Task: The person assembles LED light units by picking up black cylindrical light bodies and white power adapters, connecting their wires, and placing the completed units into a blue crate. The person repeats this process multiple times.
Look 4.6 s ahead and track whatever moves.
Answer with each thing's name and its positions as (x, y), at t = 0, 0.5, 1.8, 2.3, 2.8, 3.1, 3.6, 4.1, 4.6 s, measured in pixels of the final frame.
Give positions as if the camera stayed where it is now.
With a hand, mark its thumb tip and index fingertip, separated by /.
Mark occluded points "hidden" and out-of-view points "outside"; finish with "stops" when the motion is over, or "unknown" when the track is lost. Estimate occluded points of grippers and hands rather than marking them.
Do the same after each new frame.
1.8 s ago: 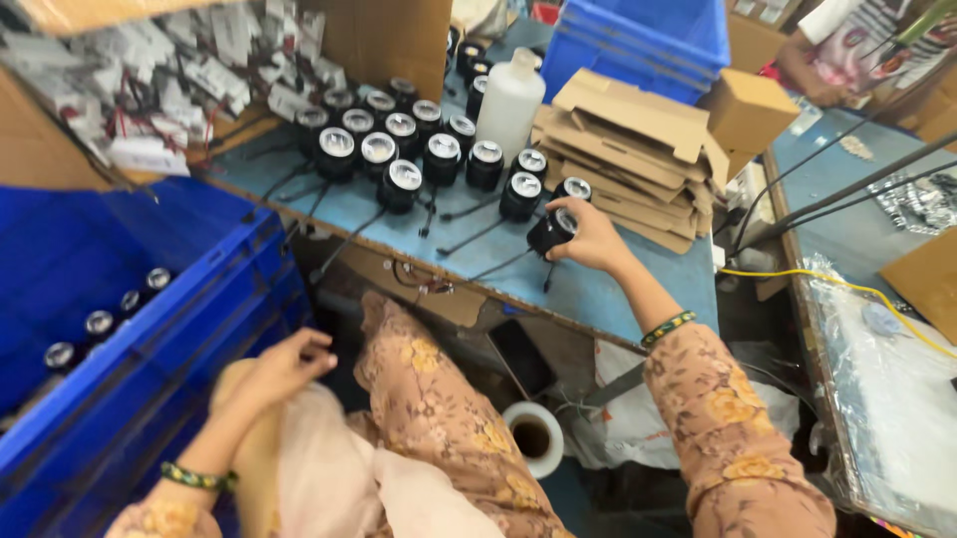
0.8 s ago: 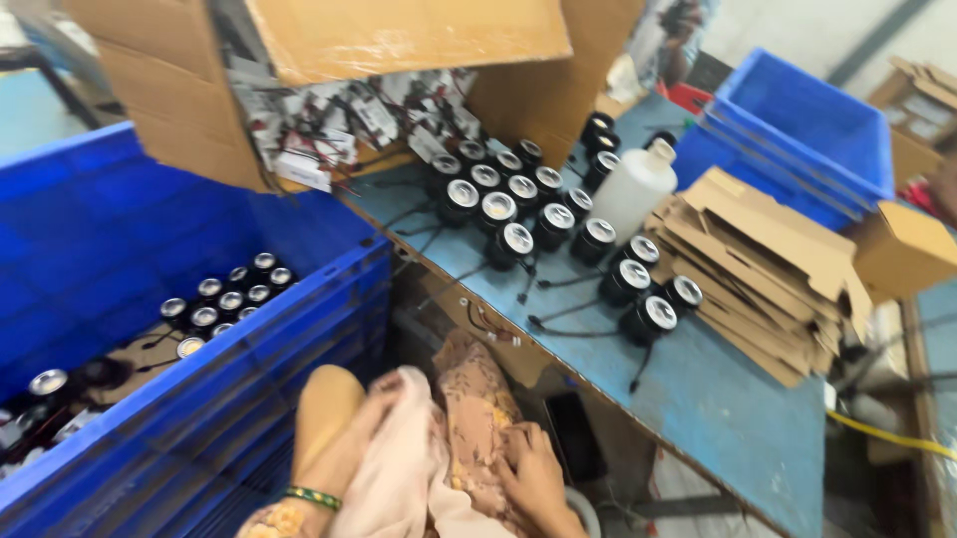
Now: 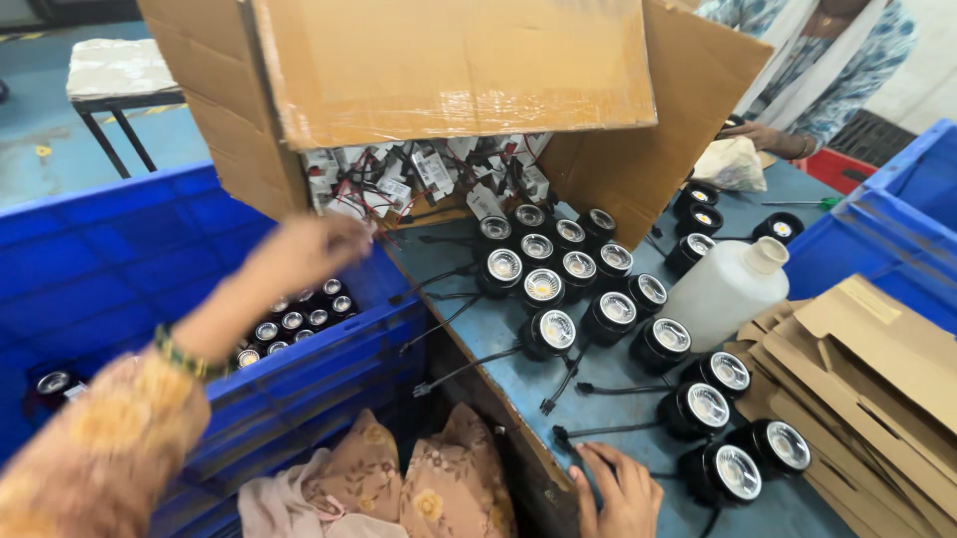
white power adapter with wires: (349, 216) (349, 216) (349, 216) (349, 216) (349, 216) (345, 208) (352, 293) (404, 491) (438, 502)
left hand: (360, 253)/(366, 235) (310, 119)/(302, 101) (402, 199)/(411, 168) (365, 275)/(358, 249) (374, 252)/(359, 208) (350, 208)/(352, 204) (350, 304)/(398, 299) (388, 489)/(439, 503) (446, 466)/(458, 450)
right hand: (572, 470)/(582, 445) (552, 488)/(562, 465) (638, 509)/(648, 482) (628, 482)/(632, 462) (589, 464)/(611, 444) (577, 466)/(604, 445) (595, 477)/(616, 459) (489, 464)/(466, 456) (461, 495)/(448, 504)

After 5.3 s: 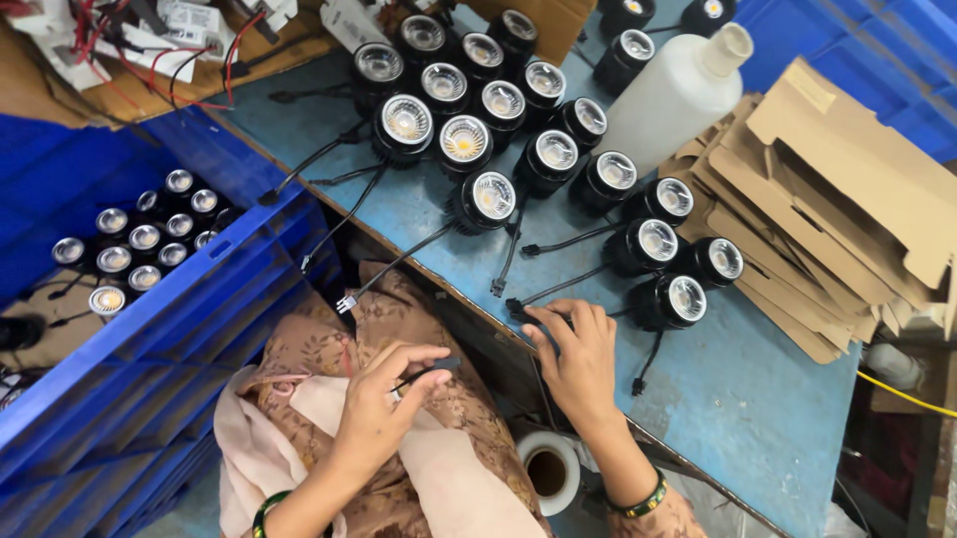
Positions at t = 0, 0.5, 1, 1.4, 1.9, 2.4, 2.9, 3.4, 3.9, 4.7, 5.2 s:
black cylindrical LED light: (670, 300) (670, 300) (670, 300) (670, 300) (670, 300) (670, 300) (670, 300) (670, 300) (670, 300) (500, 341) hidden
left hand: (440, 378)/(439, 356) (479, 378)/(476, 353) (485, 381)/(481, 358) (491, 387)/(489, 366) (492, 389)/(492, 368) (492, 381)/(493, 360) (494, 376)/(488, 361) (501, 375)/(482, 366) (485, 392)/(481, 361) (410, 447)/(387, 349) unknown
right hand: (527, 330)/(532, 310) (524, 363)/(533, 345) (516, 373)/(527, 356) (526, 373)/(536, 372) (524, 372)/(533, 375) (519, 383)/(528, 351) (517, 385)/(523, 361) (517, 384)/(524, 362) (540, 371)/(557, 351) (516, 355)/(525, 262) unknown

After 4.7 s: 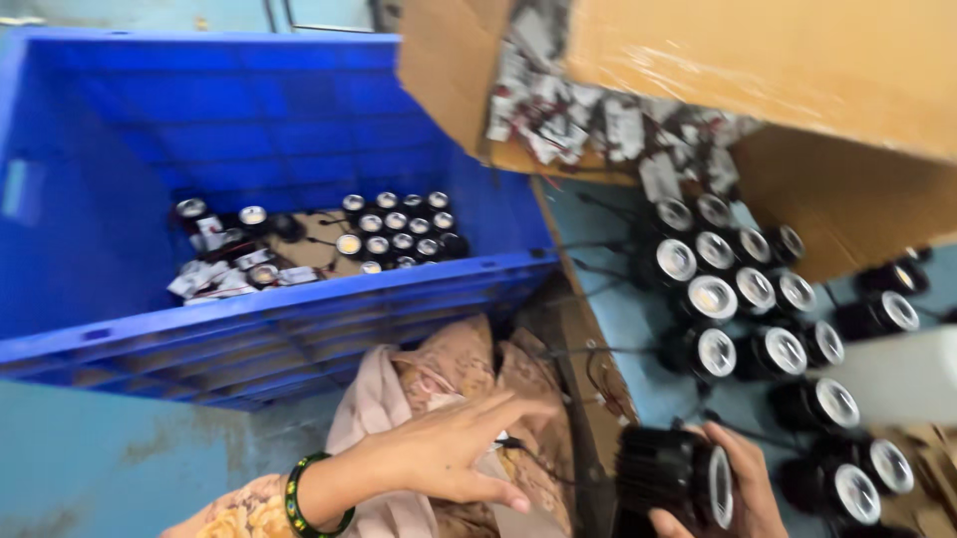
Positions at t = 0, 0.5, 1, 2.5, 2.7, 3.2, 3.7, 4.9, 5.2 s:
black cylindrical LED light: (676, 478) outside (210, 36) (246, 235) hidden hidden hidden hidden hidden
white power adapter with wires: hidden (353, 327) (264, 196) (315, 215) stops
left hand: (524, 509)/(551, 415) (380, 113)/outside (241, 80)/(181, 21) (245, 223)/(246, 210) (305, 224)/(309, 203) (334, 283)/(336, 253) (535, 374)/(538, 345) unknown
right hand: (641, 504)/(702, 427) (426, 167)/outside (423, 268)/(431, 260) (450, 306)/(451, 292) (422, 277)/(432, 270) (489, 410)/(497, 379) (593, 425)/(602, 399) (576, 382)/(578, 367) (576, 383)/(577, 369)

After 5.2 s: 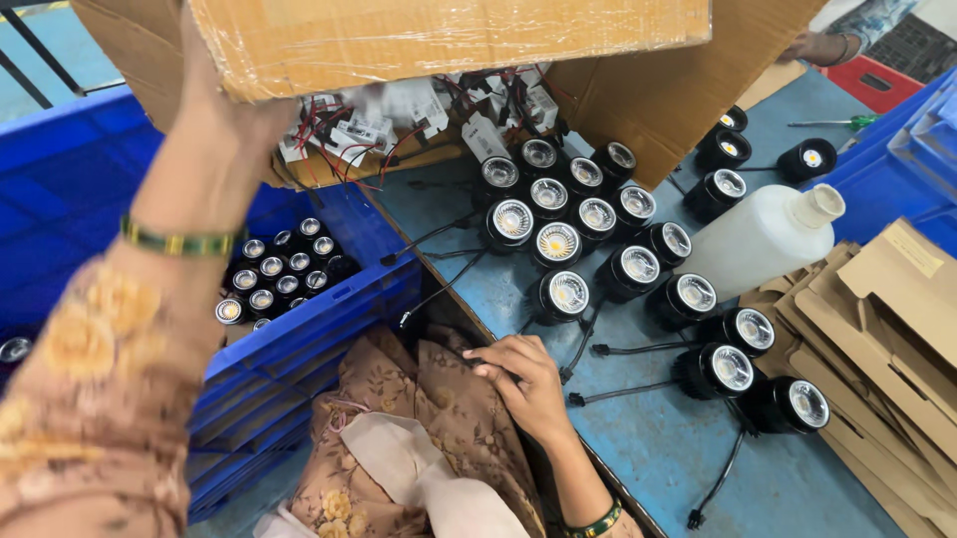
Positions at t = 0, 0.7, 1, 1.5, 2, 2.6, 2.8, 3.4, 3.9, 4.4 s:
white power adapter with wires: (407, 105) (429, 438) (422, 443) (425, 435) (428, 426) hidden hidden hidden hidden (428, 416)
left hand: outside (427, 414)/(436, 409) (447, 421)/(455, 412) (460, 410)/(470, 405) (463, 413)/(471, 402) (464, 420)/(468, 404) (465, 420)/(469, 408) (467, 413)/(466, 398) (469, 408)/(465, 398) (457, 415)/(453, 380)
right hand: (475, 368)/(471, 353) (497, 386)/(492, 370) (499, 404)/(497, 390) (497, 407)/(500, 396) (502, 409)/(504, 400) (506, 417)/(509, 413) (504, 419)/(509, 414) (497, 418)/(502, 414) (496, 419)/(502, 412) (472, 416)/(480, 408)

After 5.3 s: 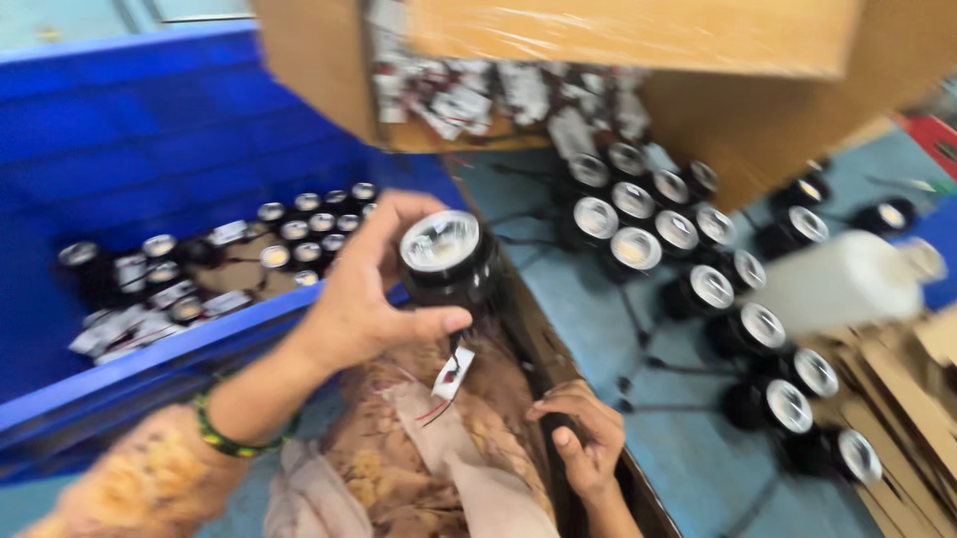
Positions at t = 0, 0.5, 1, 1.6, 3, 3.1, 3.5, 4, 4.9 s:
black cylindrical LED light: (446, 262) (186, 153) (24, 85) (194, 257) hidden hidden hidden hidden hidden
white power adapter with wires: (453, 374) (267, 270) (156, 208) (224, 268) hidden hidden hidden hidden hidden
right hand: (553, 430)/(543, 404) (403, 275)/(409, 273) (362, 268)/(372, 258) (387, 291)/(388, 277) (337, 293)/(348, 248) (329, 298)/(349, 241) (401, 442)/(424, 373) (604, 393)/(608, 379) (594, 403)/(595, 395)

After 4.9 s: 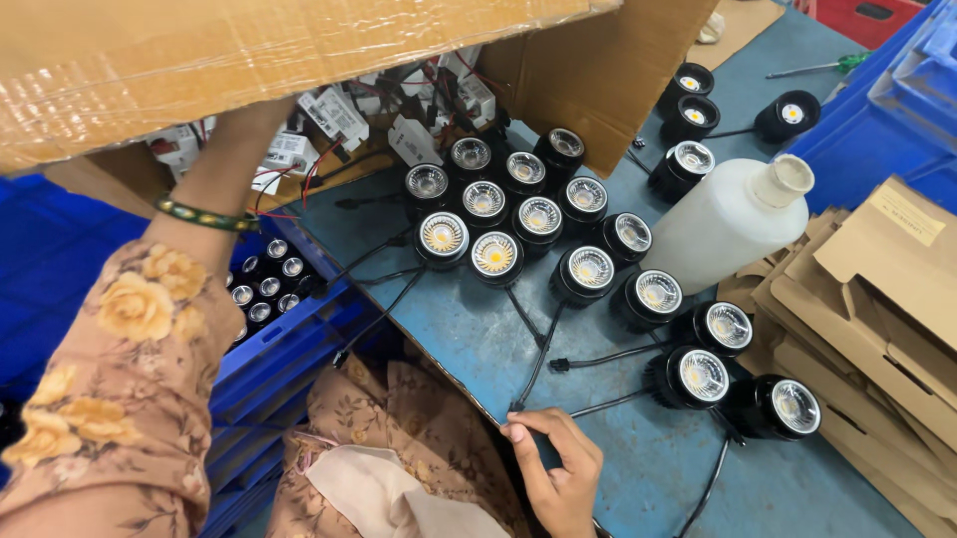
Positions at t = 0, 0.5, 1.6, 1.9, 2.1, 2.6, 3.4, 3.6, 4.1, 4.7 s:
black cylindrical LED light: (583, 273) (583, 273) (583, 273) (583, 273) (583, 273) (583, 273) (583, 273) (583, 273) (583, 273) (570, 311)
left hand: (299, 29)/(284, 1) (253, 67)/(270, 48) (437, 467)/(451, 449) (458, 467)/(474, 445) (467, 461)/(479, 444) (484, 462)/(490, 451) (492, 457)/(492, 446) (492, 458)/(493, 450) (497, 459)/(499, 452) (485, 432)/(476, 379)
right hand: (517, 424)/(517, 415) (516, 425)/(517, 414) (523, 405)/(515, 395) (517, 421)/(515, 414) (516, 434)/(512, 414) (517, 438)/(515, 421) (517, 444)/(517, 413) (518, 446)/(519, 401) (521, 450)/(520, 401) (573, 387)/(568, 377)

